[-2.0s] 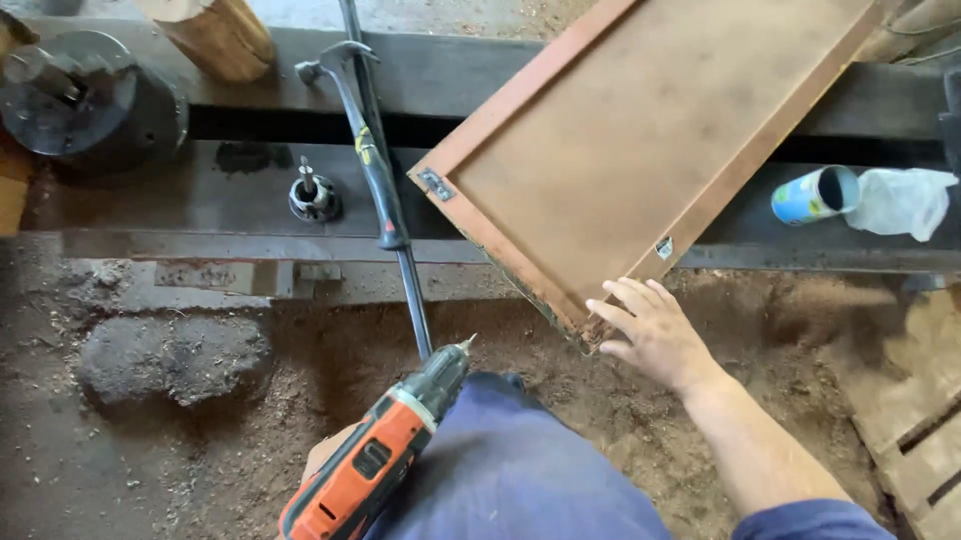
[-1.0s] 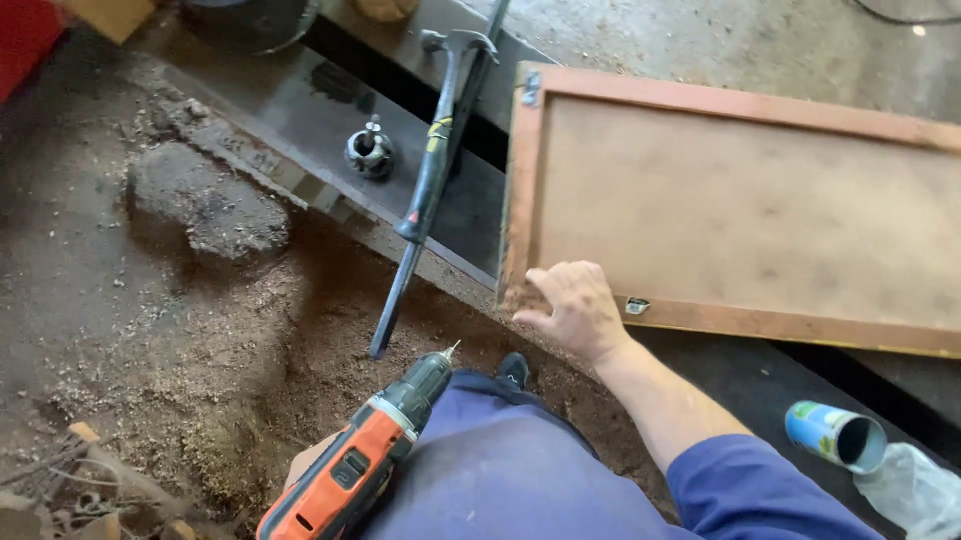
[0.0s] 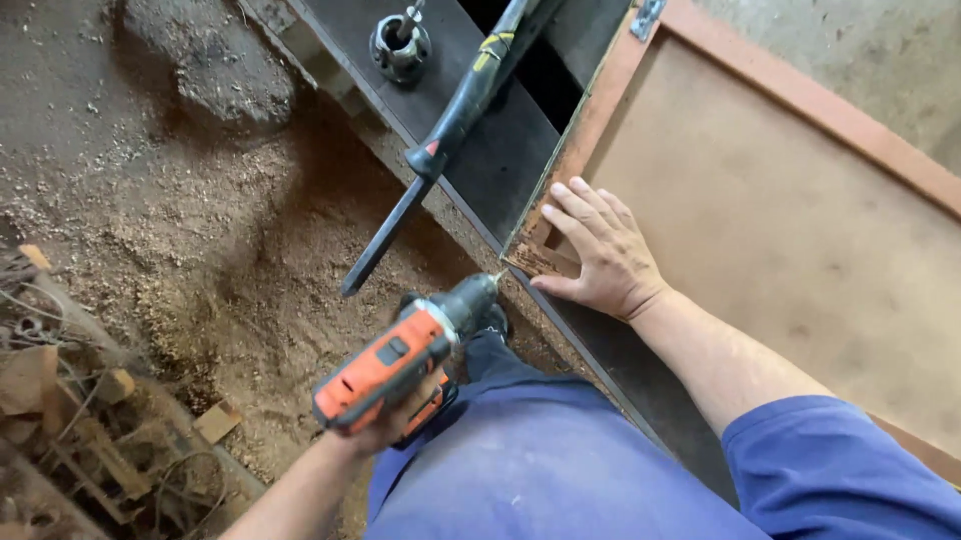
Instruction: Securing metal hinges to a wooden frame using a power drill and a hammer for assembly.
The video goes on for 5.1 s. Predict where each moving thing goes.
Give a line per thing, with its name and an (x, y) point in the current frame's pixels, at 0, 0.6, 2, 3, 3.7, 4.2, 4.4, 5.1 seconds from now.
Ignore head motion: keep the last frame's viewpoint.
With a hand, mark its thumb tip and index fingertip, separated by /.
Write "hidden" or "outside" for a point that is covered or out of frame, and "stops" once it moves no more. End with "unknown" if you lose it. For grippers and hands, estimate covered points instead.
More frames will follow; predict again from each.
orange and black cordless drill: (399, 360) (408, 305) (412, 296) stops
left hand: (459, 396)/(447, 381) (442, 330)/(436, 304) (447, 318)/(443, 302) (455, 328)/(443, 304) (455, 319)/(446, 301) (458, 319)/(446, 291) (459, 319)/(447, 290) (458, 332)/(443, 291)

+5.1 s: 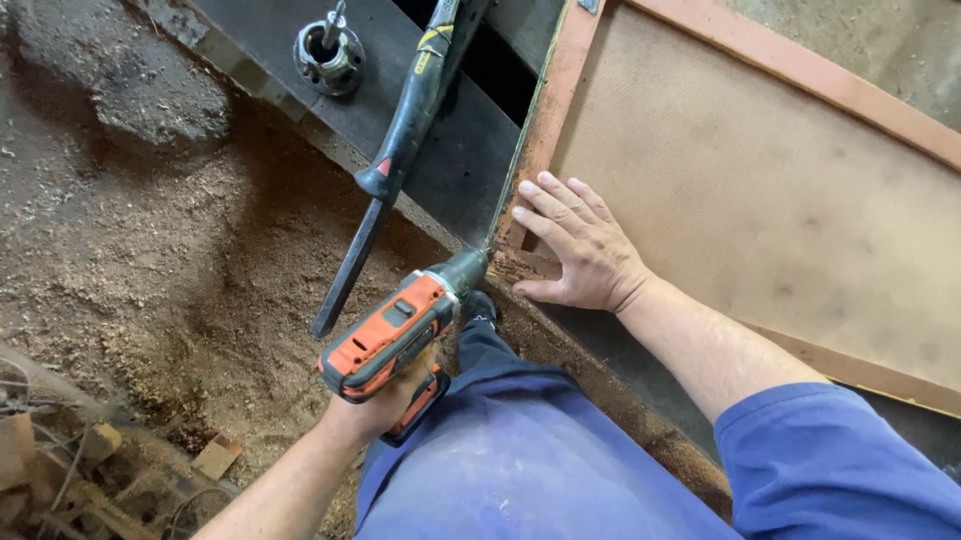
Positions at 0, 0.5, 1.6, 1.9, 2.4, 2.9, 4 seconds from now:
orange and black cordless drill: (399, 328) (383, 357) (480, 374) stops
left hand: (447, 354)/(424, 313) (422, 374)/(423, 357) (475, 383)/(478, 355) (481, 387)/(479, 348) (481, 385)/(481, 358) (478, 386)/(482, 366) (474, 381)/(481, 377)

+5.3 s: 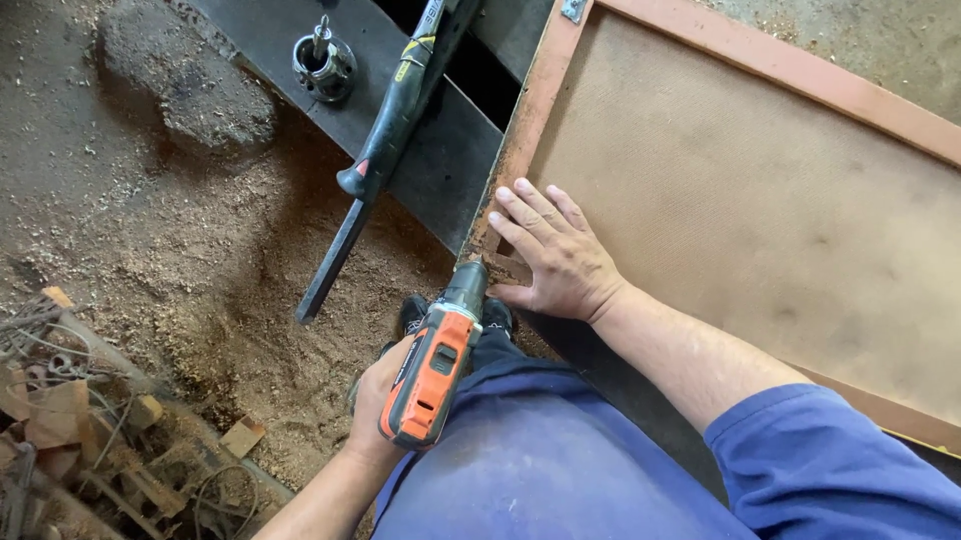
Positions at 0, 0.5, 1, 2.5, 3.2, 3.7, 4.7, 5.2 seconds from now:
orange and black cordless drill: (432, 366) (432, 366) (433, 382) (480, 390) (482, 392) (481, 391) (493, 392) (493, 391)
left hand: (430, 360)/(440, 360) (433, 359)/(437, 368) (430, 387)/(434, 359) (461, 397)/(465, 367) (460, 395)/(464, 360) (455, 390)/(461, 374) (458, 383)/(465, 379) (455, 385)/(463, 383)

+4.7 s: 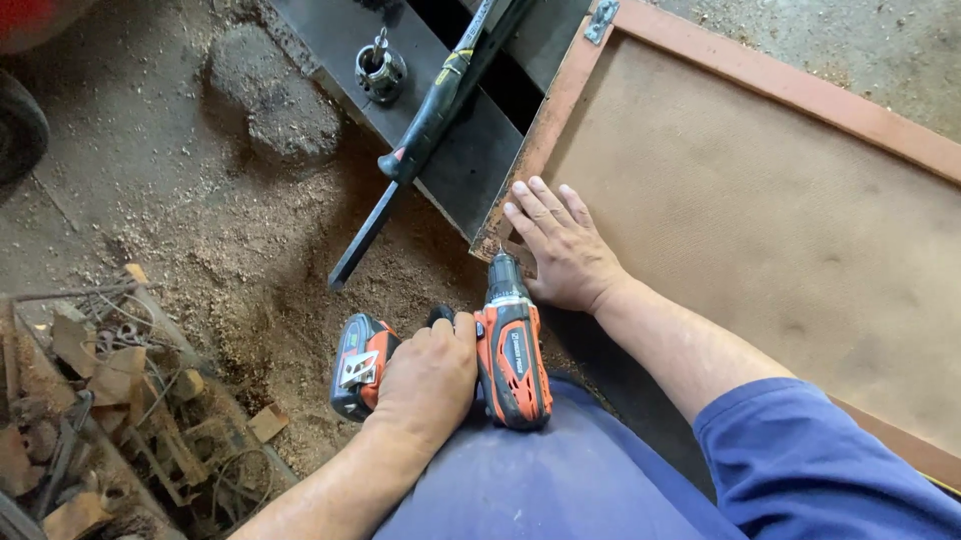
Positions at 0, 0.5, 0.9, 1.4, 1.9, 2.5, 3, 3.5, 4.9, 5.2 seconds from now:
orange and black cordless drill: (488, 360) (488, 359) (488, 359) (487, 359) (486, 356) (484, 354) (484, 354) (486, 350) hidden (202, 132)
right hand: (515, 275)/(508, 207) (515, 274)/(509, 208) (514, 273)/(509, 209) (516, 272)/(509, 208) (517, 272)/(510, 208) (517, 272)/(509, 206) (517, 270)/(509, 206) (523, 276)/(509, 208) (499, 282)/(493, 211) (495, 276)/(483, 202)

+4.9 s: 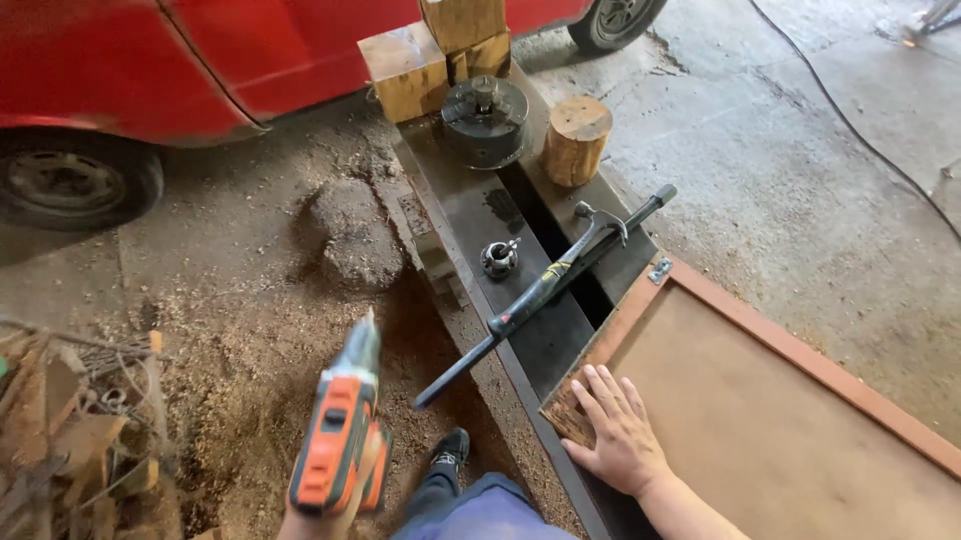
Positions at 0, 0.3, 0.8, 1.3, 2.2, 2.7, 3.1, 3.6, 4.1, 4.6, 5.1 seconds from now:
orange and black cordless drill: hidden (380, 268) (426, 148) (447, 138) (441, 151) (441, 151) (441, 151) (441, 151) hidden hidden hidden
right hand: (564, 442)/(574, 381) (561, 437)/(569, 372) (552, 428)/(562, 362) (555, 426)/(563, 360) (558, 428)/(565, 362) (562, 432)/(573, 370) (564, 440)/(578, 373) (565, 439)/(579, 374) outside outside outside

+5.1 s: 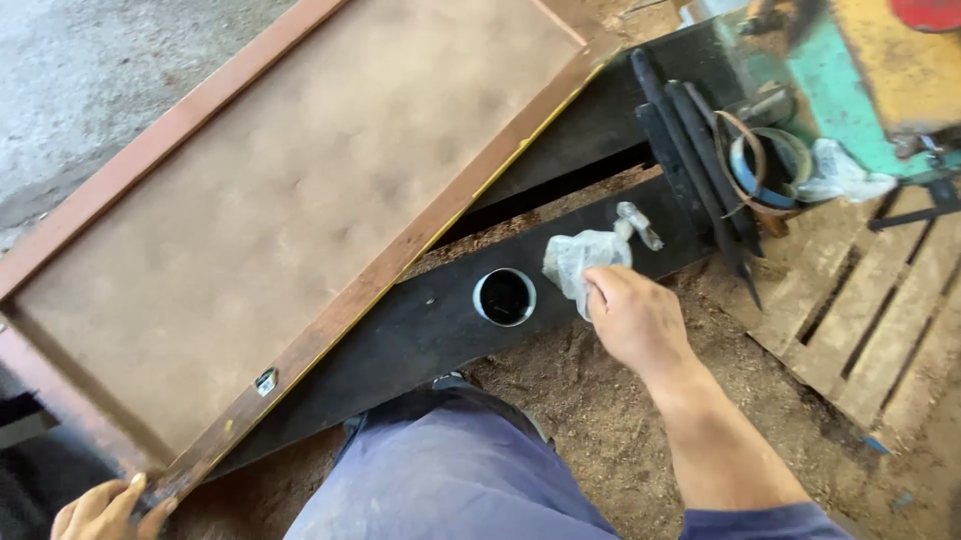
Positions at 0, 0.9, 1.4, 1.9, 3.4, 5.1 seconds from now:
small translucent plastic bag: (581, 262) (566, 258) (558, 264) (559, 263) (558, 271) (558, 271)
left hand: (166, 494)/(135, 477) (166, 512)/(135, 483) stops
right hand: (587, 288)/(585, 281) (586, 282)/(599, 292) (587, 294)/(591, 312) (584, 289)/(587, 302) (579, 277)/(577, 265) unknown

